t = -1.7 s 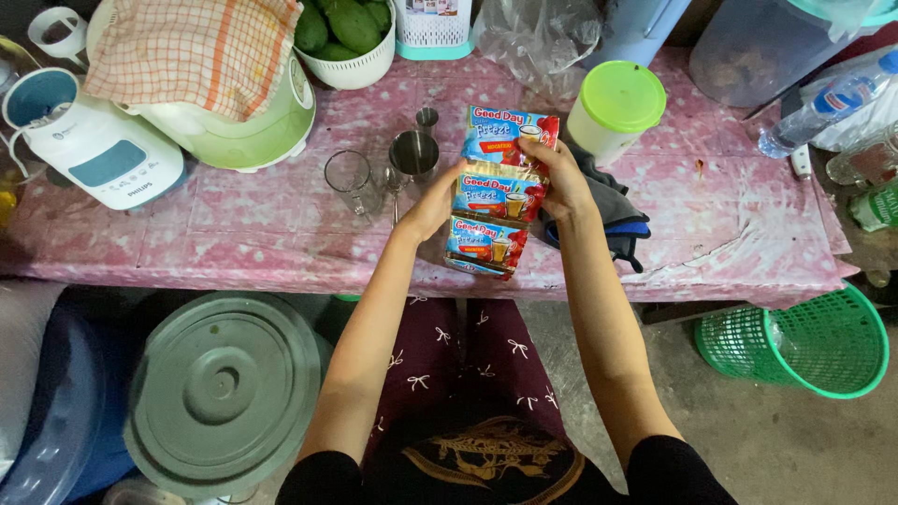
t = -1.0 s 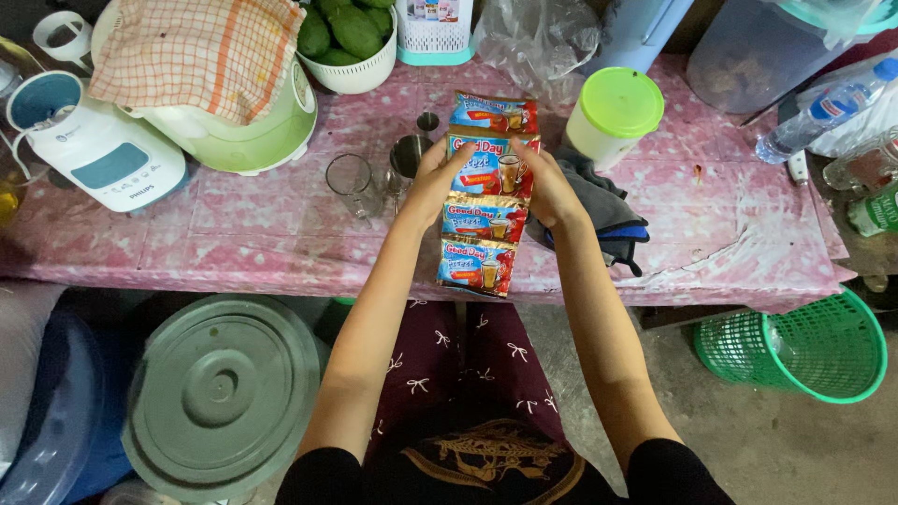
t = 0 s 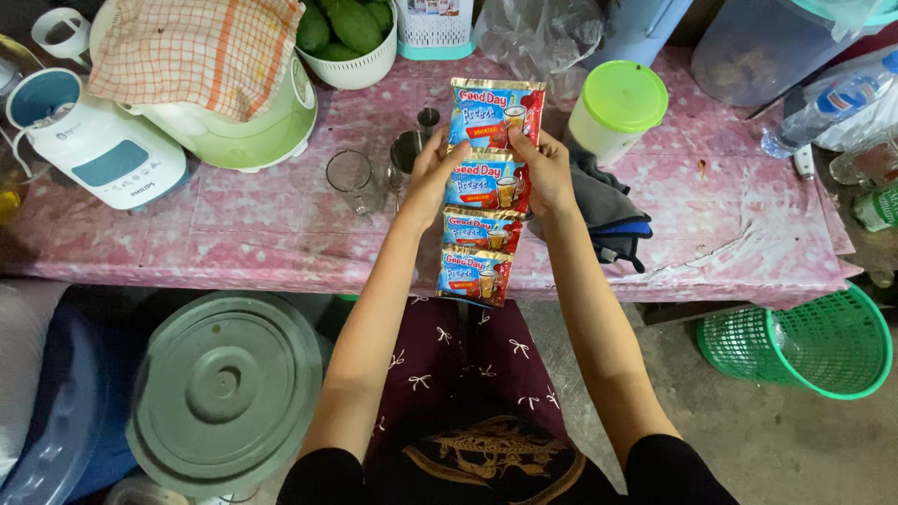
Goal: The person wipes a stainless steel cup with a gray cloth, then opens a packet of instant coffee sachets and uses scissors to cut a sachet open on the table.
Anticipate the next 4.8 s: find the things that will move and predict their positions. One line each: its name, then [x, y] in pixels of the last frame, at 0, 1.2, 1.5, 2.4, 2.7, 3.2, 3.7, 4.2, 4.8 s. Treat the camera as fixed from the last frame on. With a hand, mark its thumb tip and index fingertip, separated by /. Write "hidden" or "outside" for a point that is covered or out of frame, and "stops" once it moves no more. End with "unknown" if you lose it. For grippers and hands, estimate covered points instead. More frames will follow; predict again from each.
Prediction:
strip of Good Day coffee sachets: [487, 189] [487, 214] [486, 216] [493, 228] [492, 229] [496, 224] [497, 219] [503, 217] [490, 198]
left hand: [466, 147]/[466, 125] [469, 159]/[472, 155] [458, 161]/[469, 164] [482, 178]/[486, 170] [463, 170]/[481, 175] [497, 209]/[499, 198] [499, 229]/[495, 208] [501, 230]/[489, 189] [488, 200]/[475, 161]
right hand: [517, 131]/[505, 131] [503, 158]/[501, 170] [524, 160]/[509, 187] [464, 149]/[470, 148] [464, 145]/[470, 145] [473, 130]/[476, 131] [477, 123]/[478, 122] [520, 108]/[526, 92] [522, 173]/[518, 146]

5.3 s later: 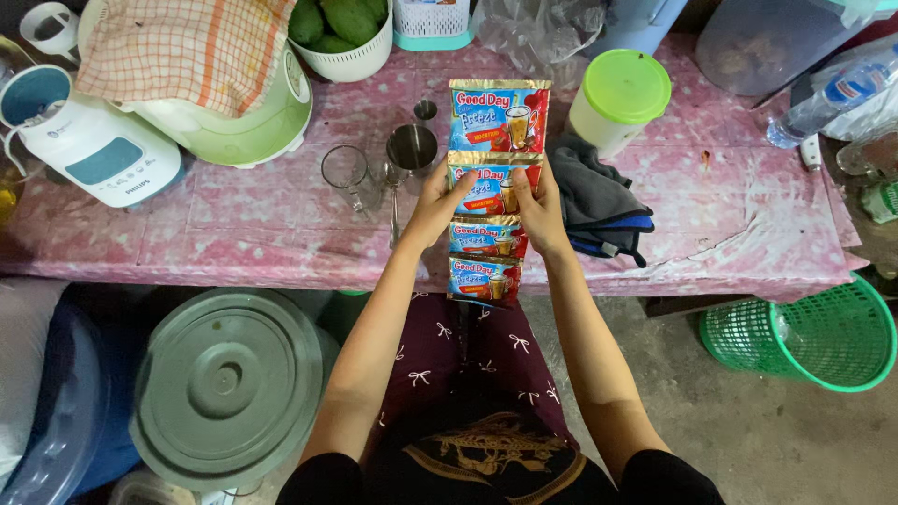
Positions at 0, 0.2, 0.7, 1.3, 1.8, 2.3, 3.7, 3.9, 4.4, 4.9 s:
strip of Good Day coffee sachets: [492, 192] [493, 193] [482, 175] [487, 200] [505, 164] [492, 182] [473, 216] [471, 229] [465, 240] [466, 250]
domed stainless steel shaker top: hidden hidden hidden hidden hidden hidden hidden hidden [528, 190] [487, 143]
left hand: [475, 177]/[474, 150] [473, 173]/[475, 150] [460, 152]/[463, 131] [446, 141]/[465, 139] [480, 224]/[489, 206] [479, 206]/[477, 175] [468, 212]/[468, 193] [464, 229]/[464, 208] [455, 253]/[456, 235] [458, 246]/[459, 230]
right hand: [519, 171]/[517, 145] [518, 169]/[518, 142] [483, 217]/[480, 203] [484, 194]/[486, 169] [507, 145]/[514, 116] [507, 115]/[501, 102] [487, 222]/[496, 187] [491, 228]/[500, 185] [532, 215]/[524, 172] [481, 171]/[491, 127]

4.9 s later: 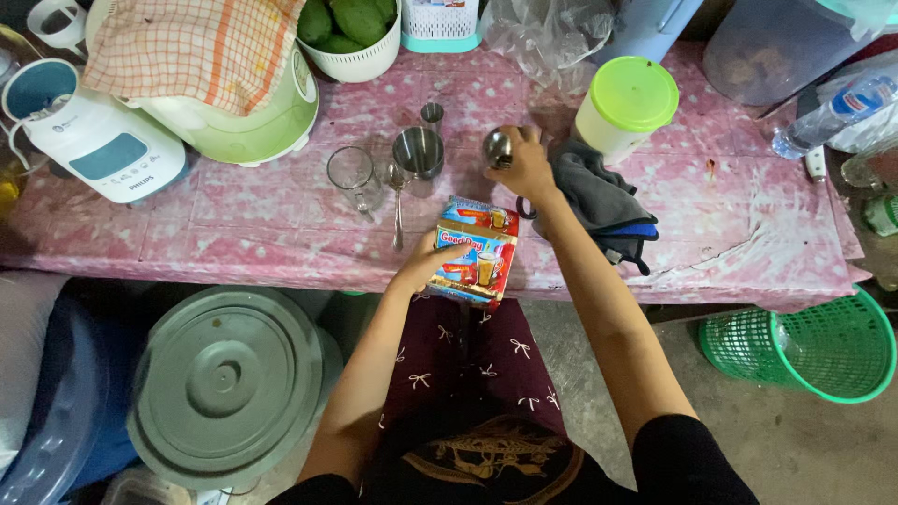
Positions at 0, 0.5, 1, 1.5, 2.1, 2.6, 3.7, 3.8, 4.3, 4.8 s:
strip of Good Day coffee sachets: [473, 252] [478, 238] [477, 233] [485, 210] [500, 170] [501, 191] [513, 164] stops
domed stainless steel shaker top: [500, 146] [484, 129] [480, 118] [494, 114] stops
left hand: [466, 248]/[467, 232] [471, 220]/[474, 212] [471, 216]/[473, 203] [474, 189]/[479, 183] [482, 146]/[490, 140] [477, 135]/[486, 135] [500, 223]/[477, 156] [501, 229]/[475, 157] [499, 234]/[484, 176] [499, 233]/[488, 182]
right hand: [490, 174]/[501, 130] [470, 162]/[487, 112] [466, 151]/[495, 94] [505, 94]/[535, 59] [567, 164]/[540, 157] [513, 193]/[518, 160] [531, 125]/[528, 109] stops

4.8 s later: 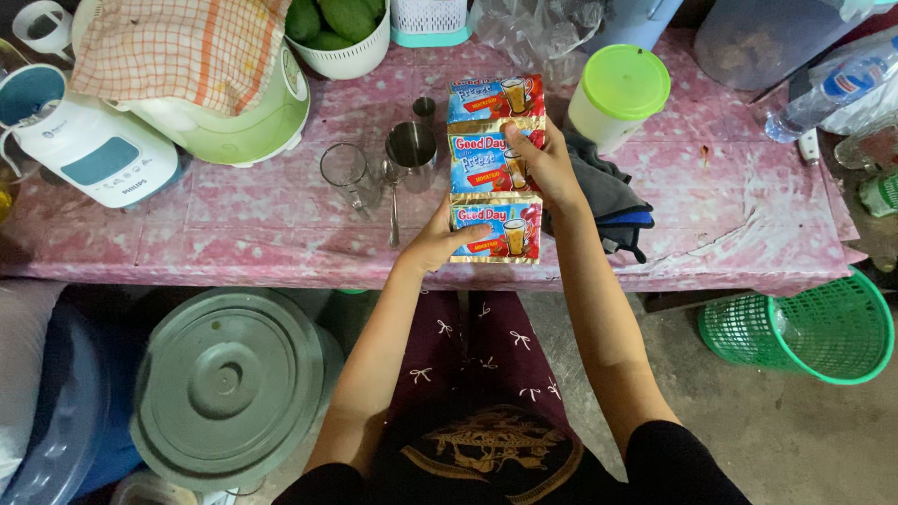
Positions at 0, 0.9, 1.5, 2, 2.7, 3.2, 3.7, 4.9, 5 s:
strip of Good Day coffee sachets: [495, 167] [493, 168] [493, 168] [486, 178] [472, 190] stops
black-handled scissors: [526, 163] [526, 163] [526, 163] [526, 163] [526, 163] [526, 163] [530, 169] [574, 116] [577, 115]
left hand: [487, 231]/[474, 180] [485, 230]/[472, 179] [472, 223]/[462, 180] [483, 228]/[462, 160] [472, 205]/[455, 153] [469, 205]/[453, 155] [469, 208]/[452, 156] [471, 198]/[457, 153] [471, 198]/[456, 151]
right hand: [510, 127]/[506, 110] [508, 127]/[504, 109] [510, 132]/[504, 118] [504, 142]/[499, 132] [559, 126]/[556, 125] [510, 184]/[541, 143] [524, 195]/[538, 178] [568, 137]/[571, 155] [574, 138]/[578, 155]

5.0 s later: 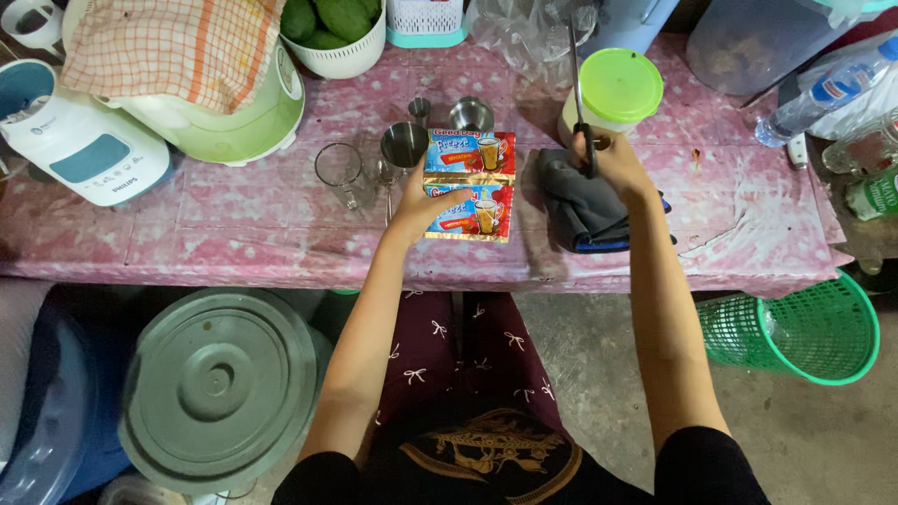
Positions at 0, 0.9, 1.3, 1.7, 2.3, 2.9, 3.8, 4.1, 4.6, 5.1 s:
strip of Good Day coffee sachets: [470, 185] [470, 178] [475, 180] [478, 187] [472, 201] [480, 209] [475, 228] stops
black-handled scissors: [579, 112] [535, 149] [515, 163] [509, 159] [497, 146] [493, 131] [463, 143] [469, 155] [480, 164] [485, 164]
gray cloth with blue underside: [589, 203] [589, 203] [589, 203] [589, 203] [589, 203] [589, 203] [589, 203] [608, 202] [598, 189] [521, 178]
left hand: [470, 195]/[456, 149] [465, 200]/[439, 146] [475, 199]/[455, 148] [479, 198]/[461, 159] [468, 211]/[457, 186] [475, 179]/[455, 156] [473, 163]/[471, 143] [479, 177]/[476, 155] [492, 199]/[485, 165] [483, 209]/[479, 177]
right hand: [573, 137]/[576, 155] [562, 185]/[575, 140] [537, 177]/[548, 142] [531, 178]/[543, 140] [522, 170]/[537, 133] [501, 166]/[523, 136] [496, 182]/[502, 158] [544, 187]/[569, 150] [565, 174]/[573, 141] [500, 203]/[468, 174]

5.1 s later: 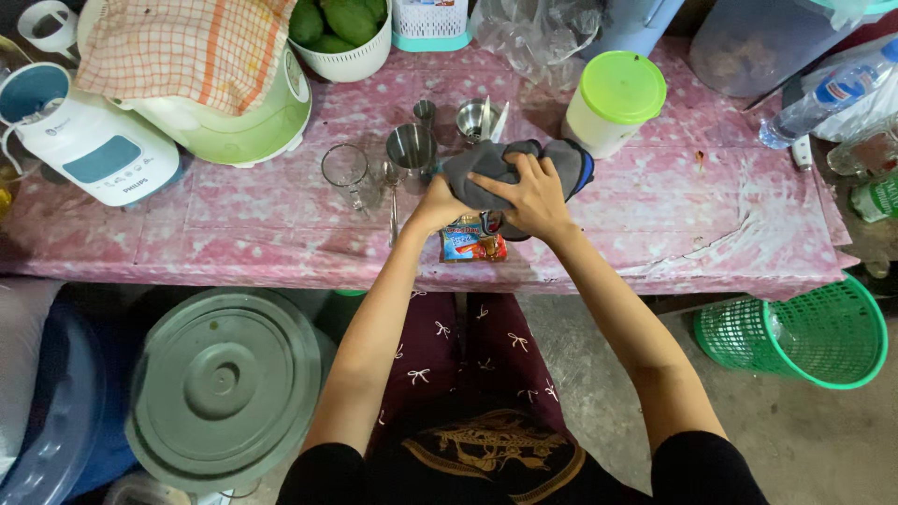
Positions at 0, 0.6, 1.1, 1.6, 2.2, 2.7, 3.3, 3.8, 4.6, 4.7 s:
black-handled scissors: [487, 166] [486, 190] [495, 186] [497, 182] [486, 181] [485, 171] [484, 187] [490, 183] [488, 171] [489, 173]
gray cloth with blue underside: [516, 174] [543, 152] [568, 130] [579, 123] [535, 162] [527, 167] [549, 149] [574, 124] [556, 147] [560, 154]
left hand: [485, 210]/[481, 178] [495, 216]/[489, 177] [497, 223]/[493, 174] [497, 224]/[499, 174] [487, 207]/[480, 152] [481, 205]/[479, 167] [489, 214]/[482, 175] [494, 221]/[495, 172] [489, 197]/[490, 160] [485, 190]/[490, 162]
right hand: [502, 204]/[470, 175] [510, 176]/[493, 138] [542, 143]/[519, 102] [563, 129]/[569, 77] [509, 203]/[497, 175] [509, 212]/[479, 186] [515, 169]/[494, 140] [544, 142]/[523, 101] [573, 119]/[560, 113] [581, 125]/[558, 116]

